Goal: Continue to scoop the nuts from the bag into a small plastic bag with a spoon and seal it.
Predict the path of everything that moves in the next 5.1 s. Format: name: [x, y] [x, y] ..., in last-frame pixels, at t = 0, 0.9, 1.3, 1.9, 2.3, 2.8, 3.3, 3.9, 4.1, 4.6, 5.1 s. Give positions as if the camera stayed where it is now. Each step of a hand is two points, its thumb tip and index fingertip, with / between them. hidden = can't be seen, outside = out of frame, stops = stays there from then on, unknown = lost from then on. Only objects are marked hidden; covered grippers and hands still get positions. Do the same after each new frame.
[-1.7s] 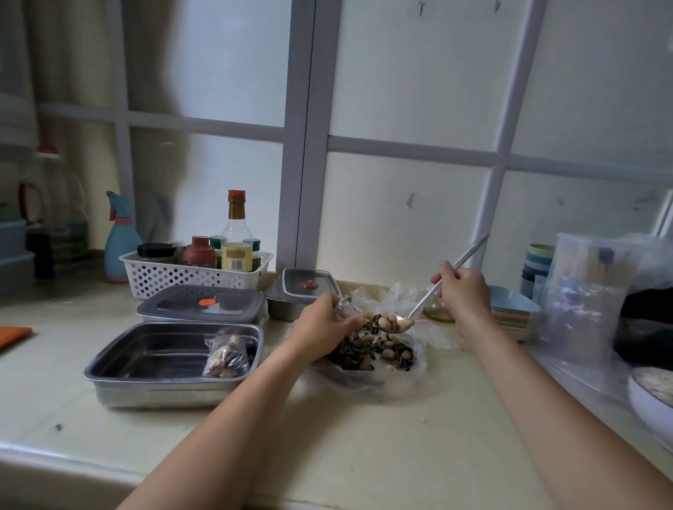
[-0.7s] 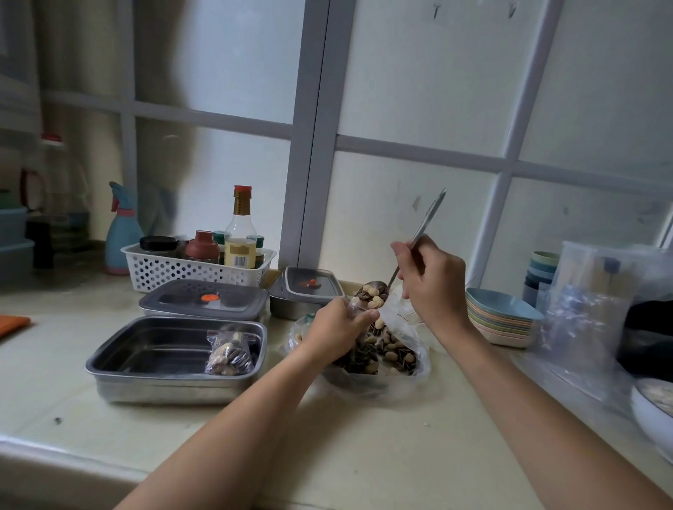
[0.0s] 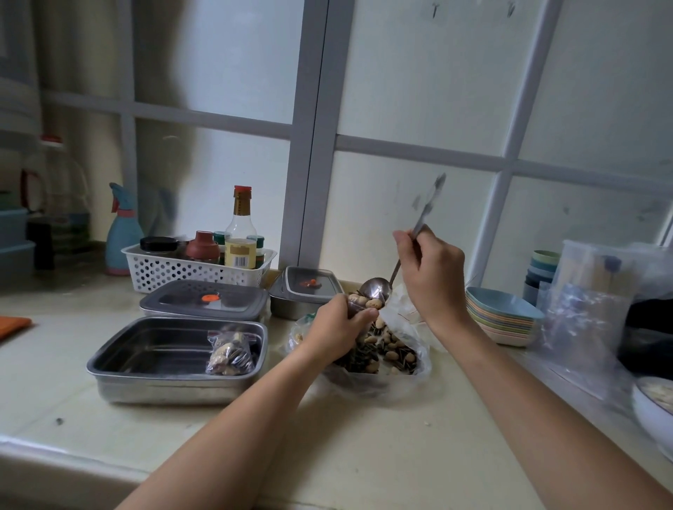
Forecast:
long-handled metal spoon: [405, 252] [402, 323] [393, 337] [391, 346] stops
left hand: [375, 307]/[361, 314] [370, 303]/[357, 300] [378, 317]/[357, 288] [377, 336]/[359, 295] [369, 312]/[352, 306] [379, 318]/[354, 308] [371, 305]/[369, 304] [374, 300]/[371, 303] [368, 302]/[370, 302] [366, 308]/[368, 309] [364, 306]/[367, 308]
right hand: [403, 232]/[406, 249] [395, 310]/[401, 334] [386, 295]/[399, 325] [377, 317]/[373, 308] [365, 293]/[363, 295] [373, 292]/[372, 297] [376, 296]/[376, 294] [373, 295]/[366, 299] [369, 296]/[363, 301] [368, 298]/[365, 307] [365, 299]/[364, 307]

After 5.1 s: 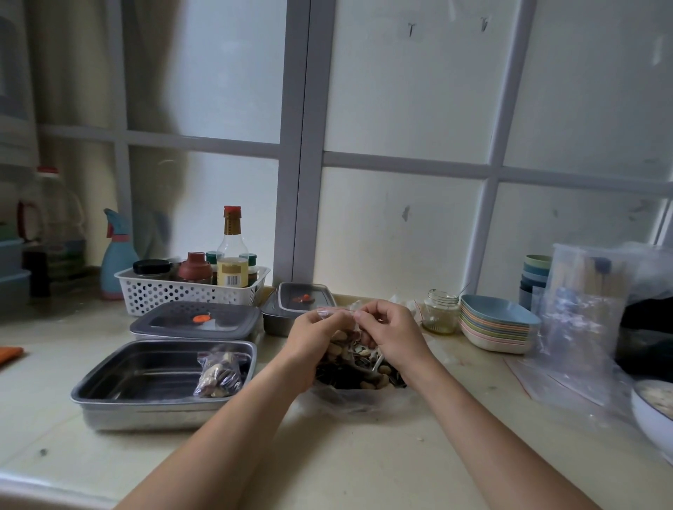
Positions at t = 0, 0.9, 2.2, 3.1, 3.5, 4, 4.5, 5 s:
small clear zip bag: [342, 335] [346, 333] [347, 337] [349, 336] [350, 337] [347, 337] [339, 333] [353, 328]
left hand: [353, 320]/[357, 321] [349, 315]/[353, 321] [356, 316]/[357, 322] [353, 316]/[354, 322] [355, 315]/[356, 319] [351, 315]/[353, 320] [332, 307]/[338, 316] [366, 342]/[359, 312]
right hand: [355, 313]/[354, 321] [363, 311]/[363, 323] [358, 315]/[359, 318] [357, 314]/[362, 324] [357, 315]/[362, 322] [354, 314]/[356, 322] [361, 314]/[363, 327] [375, 311]/[377, 314]

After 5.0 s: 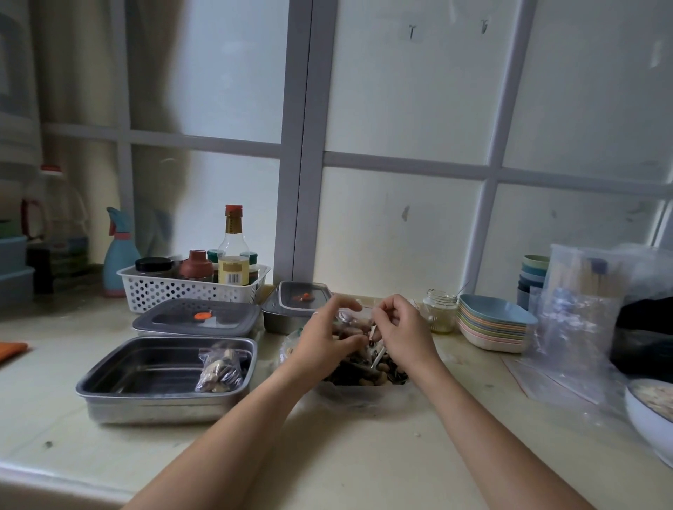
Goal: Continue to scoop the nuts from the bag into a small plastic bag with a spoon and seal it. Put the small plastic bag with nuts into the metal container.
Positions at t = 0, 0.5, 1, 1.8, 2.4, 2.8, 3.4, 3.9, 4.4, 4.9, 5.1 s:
small clear zip bag: [352, 326] [344, 320] [335, 314] [168, 372] [197, 366] [192, 368] [186, 370] stops
small clear zip bag: hidden hidden hidden hidden hidden hidden [401, 314] [377, 310] [354, 323] [350, 318] [353, 316]
left hand: [365, 340]/[358, 311] [349, 318]/[345, 309] [353, 303]/[338, 307] [193, 366]/[172, 353] [194, 365]/[196, 351] [251, 310]/[254, 319] [339, 329]/[346, 331] [350, 308]/[354, 316] [342, 309]/[333, 299] [340, 309]/[352, 289] [340, 311]/[353, 292]
right hand: [374, 310]/[375, 312] [362, 333]/[348, 324] [386, 335]/[368, 335] [384, 338]/[367, 341] [383, 339]/[365, 344] [390, 339]/[372, 341] [420, 352]/[420, 355] [404, 310]/[398, 309] [373, 317]/[370, 300] [355, 320]/[352, 325] [363, 307]/[353, 323]

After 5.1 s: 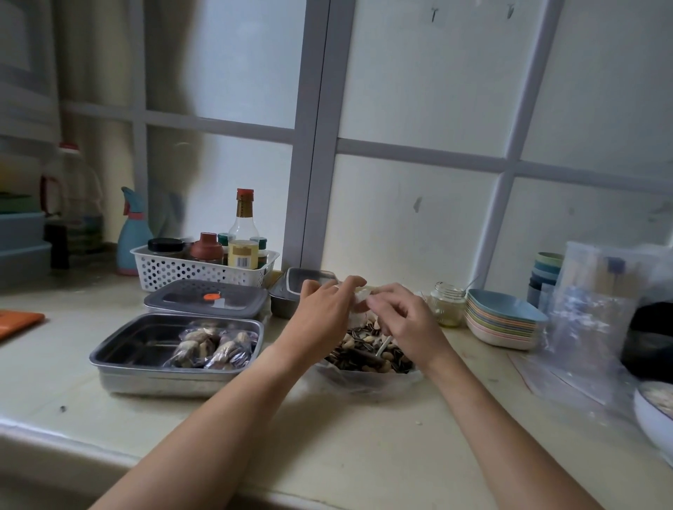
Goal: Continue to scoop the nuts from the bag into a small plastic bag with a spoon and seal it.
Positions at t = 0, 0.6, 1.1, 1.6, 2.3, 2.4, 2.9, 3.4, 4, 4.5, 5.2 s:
long-handled metal spoon: [384, 346] [384, 346] [384, 346] [384, 346] [384, 346] [384, 346] [384, 346] [384, 346] [384, 346] [390, 330] [407, 318]
small clear zip bag: [360, 304] [357, 315] [356, 317] [360, 319] [359, 315] [359, 316] [358, 318] [356, 315] [332, 308] [323, 316] [318, 313]
left hand: [346, 298]/[361, 280] [372, 317]/[363, 301] [376, 328]/[354, 305] [379, 327]/[361, 299] [370, 323]/[349, 319] [370, 322]/[349, 318] [373, 321]/[354, 307] [367, 324]/[356, 309] [334, 307]/[327, 307] [328, 329]/[319, 340] [317, 312]/[308, 317]
right hand: [370, 295]/[359, 310] [365, 315]/[362, 318] [375, 315]/[359, 313] [386, 323]/[359, 321] [381, 323]/[359, 319] [382, 325]/[357, 321] [381, 327]/[356, 311] [379, 327]/[354, 313] [429, 318]/[411, 315] [402, 314]/[403, 323] [417, 296]/[419, 310]

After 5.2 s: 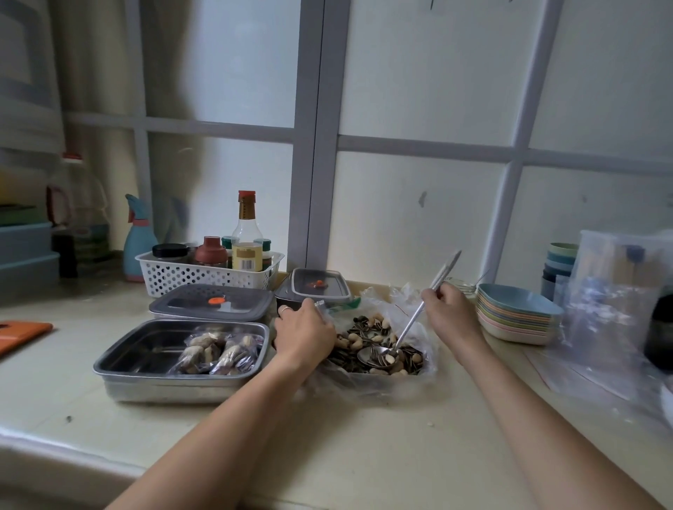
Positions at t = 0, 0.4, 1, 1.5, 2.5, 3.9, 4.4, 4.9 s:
long-handled metal spoon: [414, 317] [414, 293] [404, 295] [412, 312] [437, 291] [370, 207] [370, 217] [409, 274]
small clear zip bag: [324, 313] [324, 317] [325, 296] [331, 304] [369, 322] [365, 294] [360, 300] [326, 302]
left hand: [323, 313]/[314, 318] [318, 320]/[308, 303] [319, 297]/[327, 298] [335, 302]/[316, 297] [384, 332]/[357, 324] [383, 304]/[360, 300] [385, 305]/[358, 307] [340, 287]/[329, 316]
right hand: [425, 293]/[428, 307] [426, 271]/[424, 284] [410, 283]/[401, 297] [427, 301]/[417, 303] [452, 280]/[440, 287] [370, 199]/[376, 207] [370, 207]/[373, 215] [418, 260]/[417, 275]

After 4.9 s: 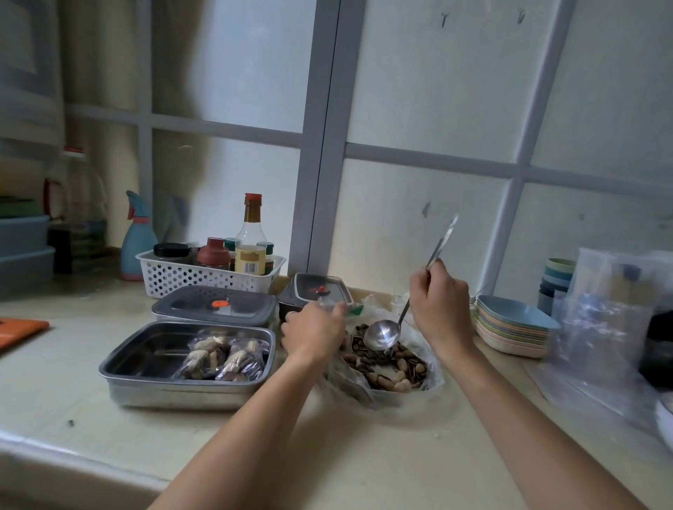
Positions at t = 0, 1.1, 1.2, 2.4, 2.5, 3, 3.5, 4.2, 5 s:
long-handled metal spoon: [417, 285] [426, 322] [427, 321] [431, 264] [429, 258] [383, 236] [400, 233] [424, 308] [399, 335]
small clear zip bag: [331, 309] [360, 309] [358, 308] [366, 320] [365, 321] [356, 309] [363, 310] [325, 303] [317, 300]
left hand: [347, 294]/[332, 323] [383, 300]/[377, 307] [375, 300]/[364, 312] [395, 331]/[361, 322] [393, 331]/[361, 322] [386, 315]/[358, 313] [393, 319]/[365, 308] [335, 289]/[325, 306] [324, 285]/[328, 315]
right hand: [425, 271]/[424, 286] [436, 306]/[428, 320] [436, 307]/[429, 319] [448, 246]/[435, 259] [438, 243]/[427, 257] [376, 229]/[378, 234] [395, 220]/[399, 228] [437, 287]/[427, 305] [407, 314]/[403, 328]

